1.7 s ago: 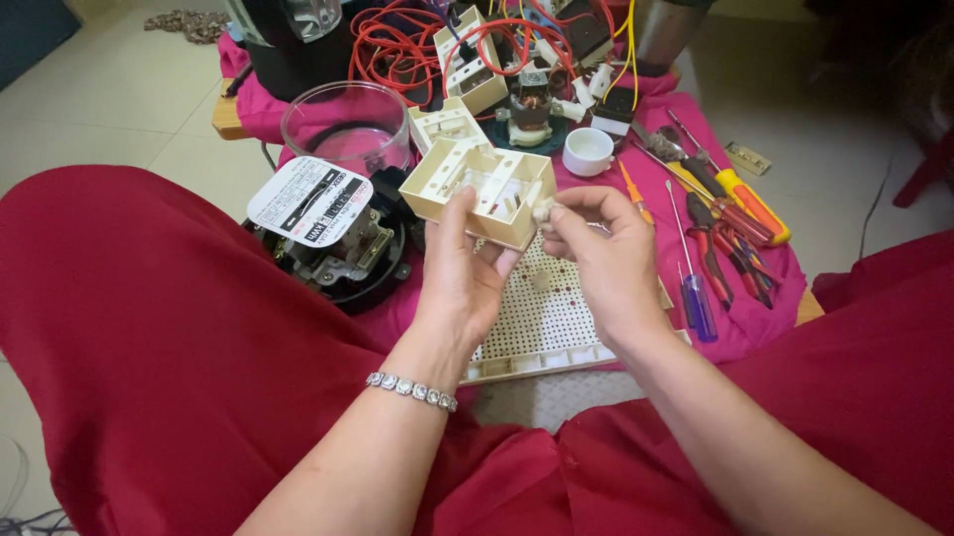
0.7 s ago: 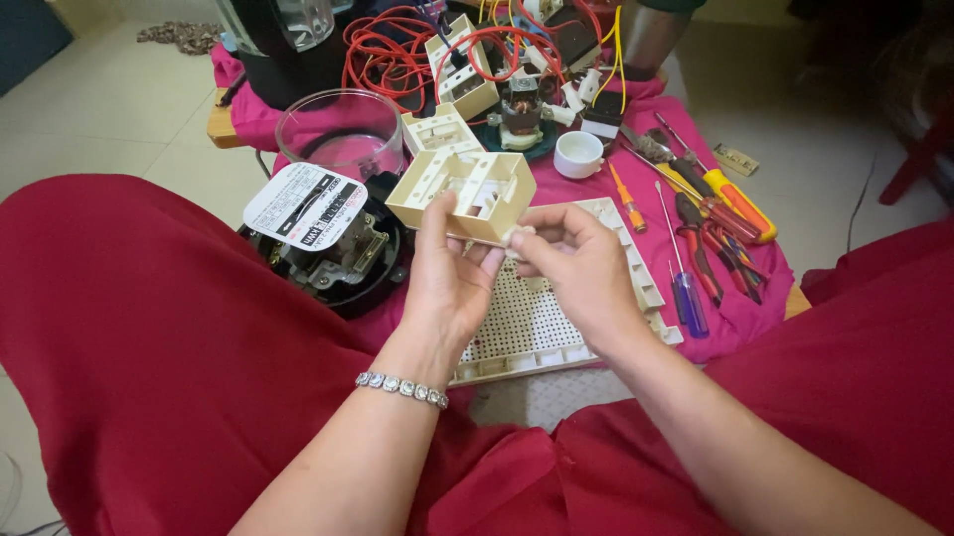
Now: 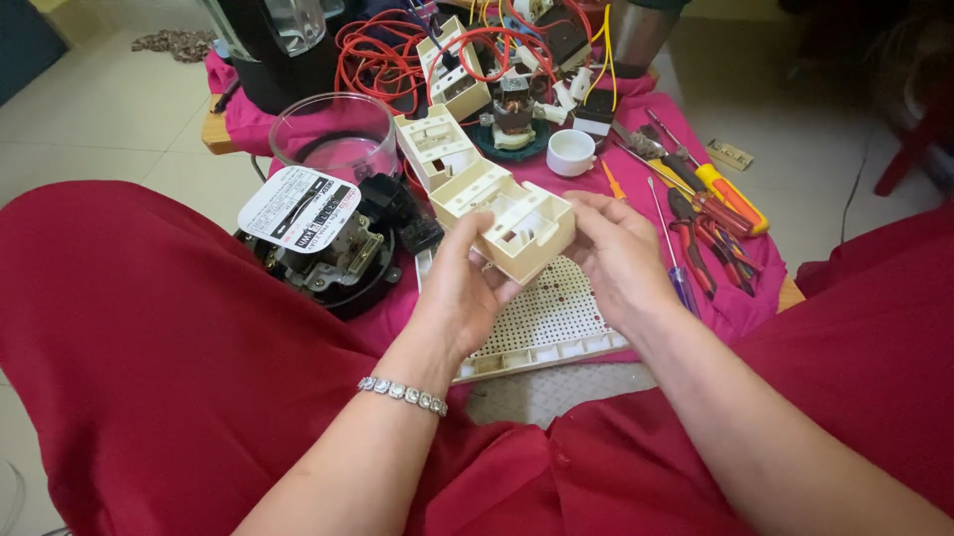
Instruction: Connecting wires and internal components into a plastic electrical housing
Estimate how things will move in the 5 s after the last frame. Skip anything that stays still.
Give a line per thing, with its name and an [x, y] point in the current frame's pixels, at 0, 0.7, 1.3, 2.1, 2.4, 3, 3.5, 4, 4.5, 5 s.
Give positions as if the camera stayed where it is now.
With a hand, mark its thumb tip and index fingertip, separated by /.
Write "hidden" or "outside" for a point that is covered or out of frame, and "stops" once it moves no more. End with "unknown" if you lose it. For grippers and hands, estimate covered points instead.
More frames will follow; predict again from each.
cream plastic electrical housing: [504, 220] [520, 242] [529, 251] [526, 253] [498, 234] [469, 206] [448, 194] [452, 196] [486, 208] [487, 206]
small white cotton wad: hidden hidden hidden [587, 214] [578, 215] [557, 216] [538, 218] [521, 239] [549, 220] [557, 209]
left hand: [490, 212]/[484, 219] [487, 206]/[504, 230] [490, 209]/[517, 239] [485, 215]/[519, 239] [454, 204]/[484, 223] [409, 182]/[455, 197] [409, 171]/[440, 189] [421, 173]/[450, 188] [446, 181]/[486, 198] [440, 184]/[489, 202]
right hand: [567, 198]/[569, 192] [556, 209]/[559, 204] [574, 206]/[575, 204] [599, 193]/[603, 184] [537, 219]/[537, 207] [523, 226]/[524, 209] [538, 221]/[547, 199] [519, 235]/[522, 219] [550, 210]/[554, 202] [556, 198]/[568, 192]

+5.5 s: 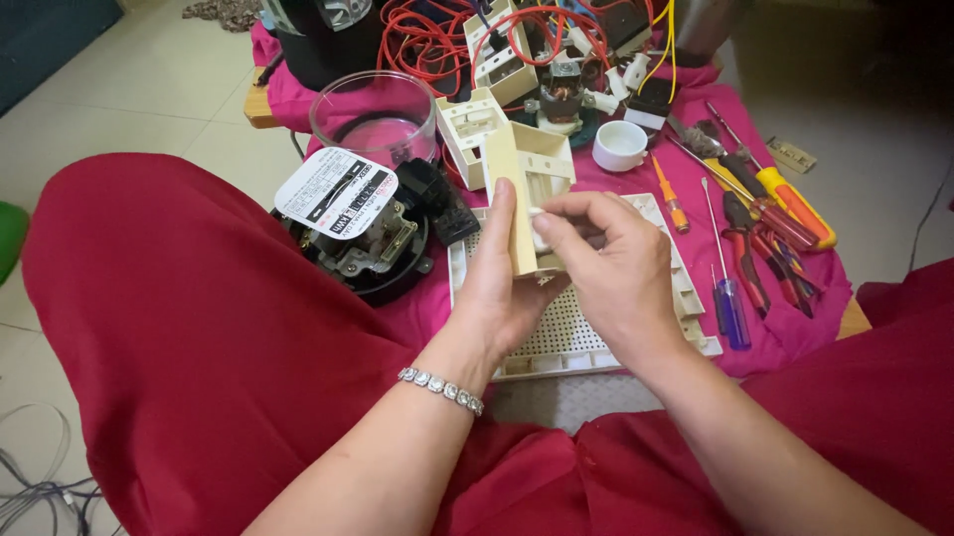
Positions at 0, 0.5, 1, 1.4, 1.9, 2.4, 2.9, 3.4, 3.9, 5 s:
cream plastic electrical housing: [529, 194] [531, 189] [571, 220] [583, 227] [580, 234] [575, 230] [584, 227] [575, 211] [558, 209] [560, 224]
small white cotton wad: [538, 228] [548, 223] [570, 201] [589, 189] [590, 187] [597, 195] [622, 184] [648, 163] [555, 201] [548, 193]
left hand: [498, 167]/[534, 192] [501, 161]/[537, 192] [553, 180]/[587, 211] [556, 183]/[594, 226] [554, 190]/[584, 231] [548, 184]/[574, 221] [578, 200]/[562, 218] [593, 233]/[554, 176] [581, 238]/[551, 178] [599, 247]/[568, 191]
right hand: [537, 221]/[540, 212] [550, 215]/[552, 205] [573, 196]/[576, 185] [603, 186]/[599, 175] [594, 194]/[597, 180] [601, 204]/[602, 192] [626, 199]/[624, 180] [653, 166]/[653, 142] [558, 203]/[554, 193] [557, 190]/[552, 184]

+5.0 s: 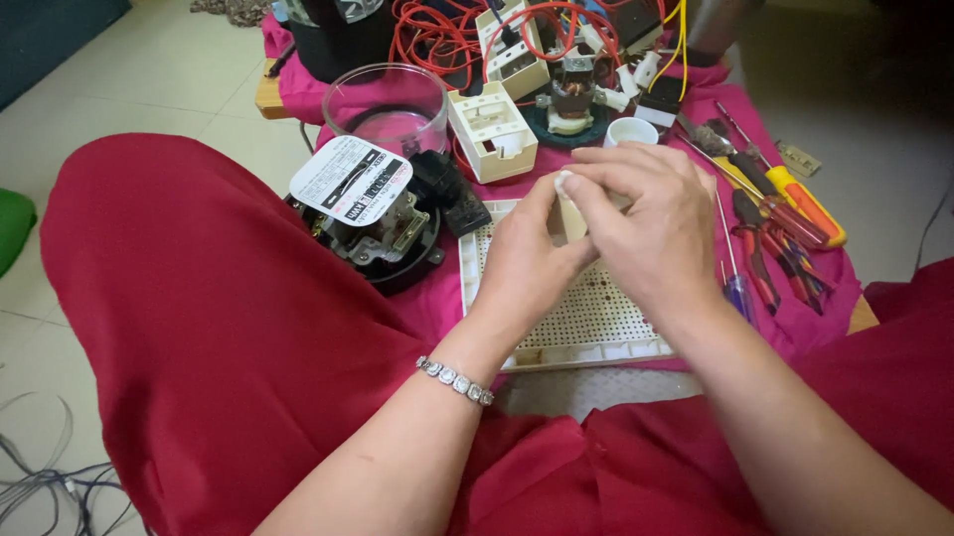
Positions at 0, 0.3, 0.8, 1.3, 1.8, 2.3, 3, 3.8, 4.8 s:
cream plastic electrical housing: [572, 213] [611, 204] [568, 228] [574, 222] [593, 218] [594, 228] [590, 211] [603, 193] [596, 210]
small white cotton wad: [562, 182] [649, 154] [559, 197] [582, 191] [634, 187] [623, 185] [590, 177] [647, 161] [623, 154]
left hand: [612, 236]/[581, 180] [620, 243]/[586, 176] [603, 252]/[570, 198] [603, 255]/[571, 197] [588, 253]/[560, 177] [584, 262]/[570, 193] [605, 235]/[581, 172] [620, 227]/[582, 160] [616, 231]/[570, 152]
right hand: [571, 178]/[566, 172] [657, 158]/[648, 152] [590, 195]/[576, 175] [587, 197]/[584, 187] [642, 192]/[637, 191] [633, 184]/[631, 176] [604, 180]/[598, 170] [661, 162]/[653, 158] [632, 158]/[628, 155]

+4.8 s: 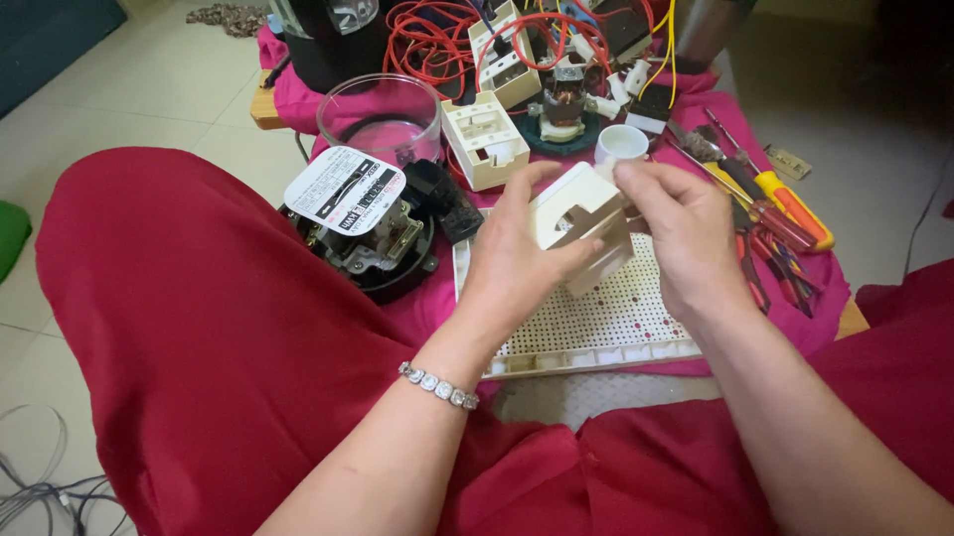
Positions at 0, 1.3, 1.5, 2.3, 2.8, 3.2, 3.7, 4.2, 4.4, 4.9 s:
cream plastic electrical housing: [583, 223] [562, 218] [542, 212] [570, 230] [554, 226] [553, 216] [561, 197] [581, 211] [578, 213] [593, 182]
small white cotton wad: [608, 168] [595, 199] [564, 225] [597, 187] [623, 176] [644, 168] [671, 157] [634, 154] [632, 154] [692, 162]
left hand: [602, 243]/[556, 167] [532, 191]/[492, 179] [510, 190]/[470, 177] [546, 207]/[498, 203] [540, 184]/[513, 182] [531, 178]/[504, 171] [486, 191]/[521, 192] [523, 182]/[538, 210] [526, 186]/[544, 217] [511, 173]/[555, 197]
right hand: [617, 172]/[613, 169] [605, 205]/[602, 192] [575, 229]/[569, 215] [613, 192]/[614, 177] [566, 223]/[566, 208] [557, 221]/[554, 206] [689, 156]/[685, 143] [638, 157]/[642, 147] [633, 158]/[636, 147] [703, 156]/[704, 157]

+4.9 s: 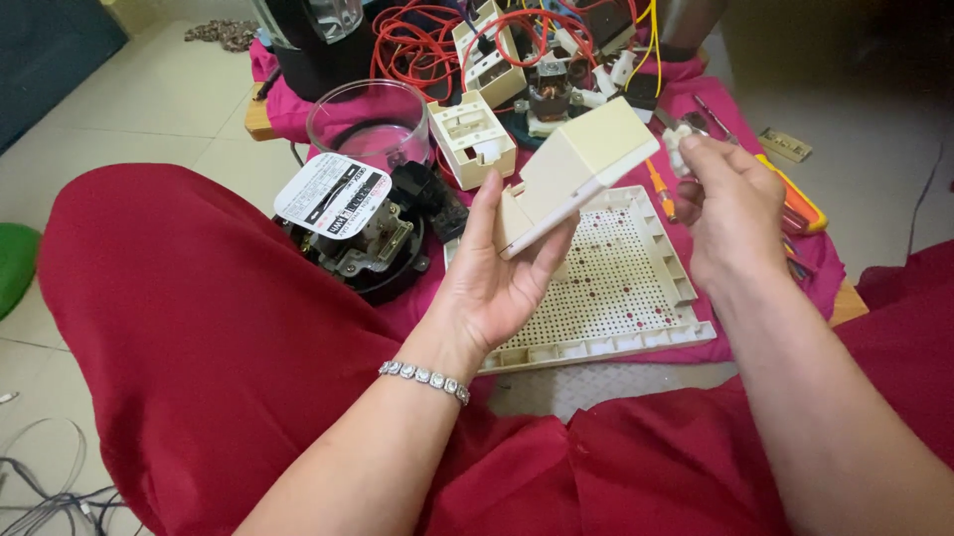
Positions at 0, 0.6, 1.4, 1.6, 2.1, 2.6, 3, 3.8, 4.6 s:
cream plastic electrical housing: [574, 174] [566, 202] [557, 211] [559, 217] [558, 216] [561, 211] [552, 229] [565, 234] [565, 226]
small white cotton wad: [677, 147] [613, 177] [576, 182] [593, 175] [577, 186] [587, 185] [574, 190] [587, 174] [582, 182]
left hand: [490, 169]/[539, 191] [533, 187]/[551, 235] [559, 204]/[515, 214] [565, 208]/[516, 220] [556, 202]/[515, 223] [540, 198]/[519, 223] [566, 215]/[510, 218] [552, 203]/[531, 197] [528, 191]/[551, 218]
right hand: [687, 141]/[689, 142] [614, 168]/[621, 162] [580, 195]/[587, 181] [591, 188]/[601, 175] [584, 194]/[592, 179] [603, 181]/[600, 160] [572, 202]/[575, 178] [595, 183]/[597, 167] [585, 190]/[585, 175]

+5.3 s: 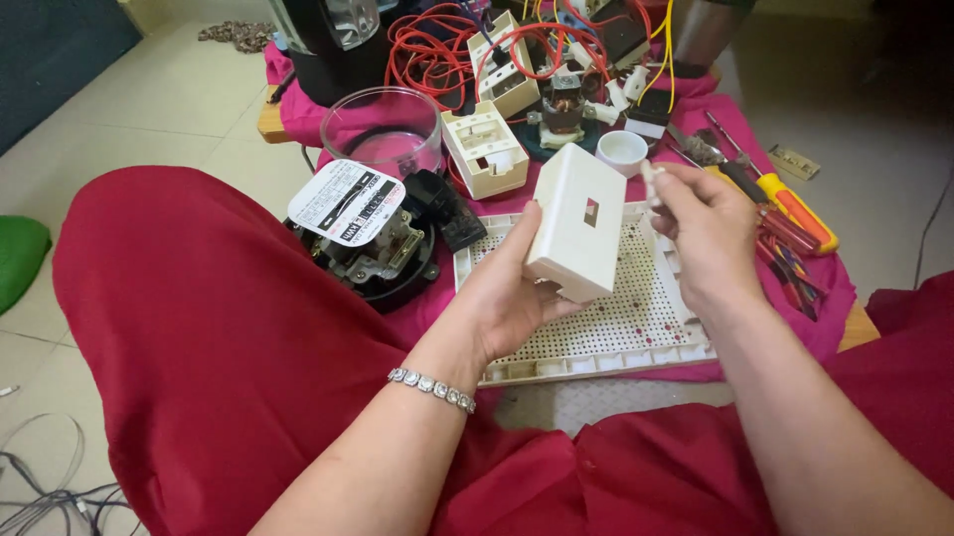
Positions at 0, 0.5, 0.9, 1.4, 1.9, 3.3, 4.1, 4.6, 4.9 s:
cream plastic electrical housing: [577, 223] [515, 192] [494, 189] [495, 190] [499, 185] [474, 61] [463, 63] [463, 116] [463, 116]
small white cotton wad: [651, 180] [562, 207] [541, 224] [549, 217] [584, 204] hidden hidden [534, 25] [548, 44]
cream plastic electrical housing: [502, 67] [502, 67] [502, 67] [502, 67] [502, 67] [502, 67] [539, 15] [480, 65] [453, 32]
left hand: [530, 195]/[564, 220] [466, 176]/[504, 197] [471, 173]/[486, 192] [502, 165]/[463, 198] [464, 144]/[479, 186] [491, 66]/[446, 35] [475, 55]/[440, 33] outside/[379, 11] outside
right hand: [660, 180]/[660, 167] [564, 216]/[565, 196] [538, 238]/[540, 217] [541, 225]/[556, 209] [585, 202]/[596, 198] [523, 44]/[516, 19] outside [509, 31]/[502, 24] [522, 16]/[523, 10]

